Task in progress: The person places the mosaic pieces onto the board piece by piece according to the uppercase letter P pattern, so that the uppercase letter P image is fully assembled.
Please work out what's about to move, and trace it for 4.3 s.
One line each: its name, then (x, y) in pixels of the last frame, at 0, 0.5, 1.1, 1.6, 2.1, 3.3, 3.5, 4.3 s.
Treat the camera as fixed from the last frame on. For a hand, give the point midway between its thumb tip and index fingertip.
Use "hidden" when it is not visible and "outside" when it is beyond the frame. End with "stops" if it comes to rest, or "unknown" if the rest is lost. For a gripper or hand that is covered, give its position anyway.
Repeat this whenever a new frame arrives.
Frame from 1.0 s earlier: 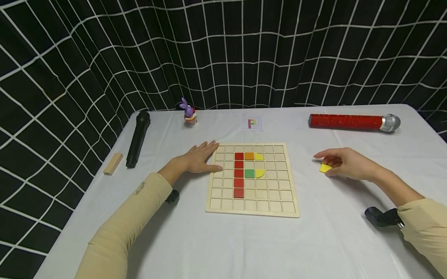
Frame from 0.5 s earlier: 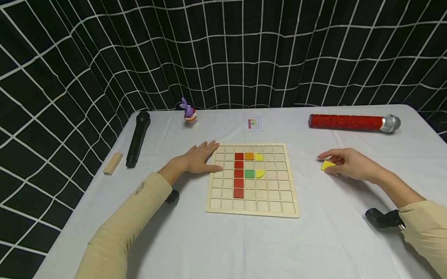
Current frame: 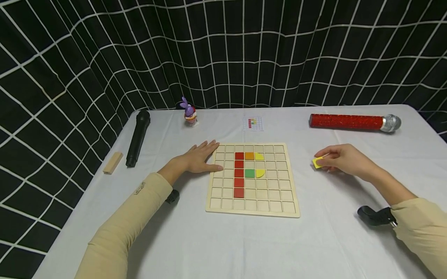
yellow square mosaic tile: (318, 162) (307, 159) (294, 159) (281, 159) (270, 160) (261, 163) stops
right hand: (316, 158) (308, 155) (297, 155) (286, 156) (276, 157) (270, 158) stops

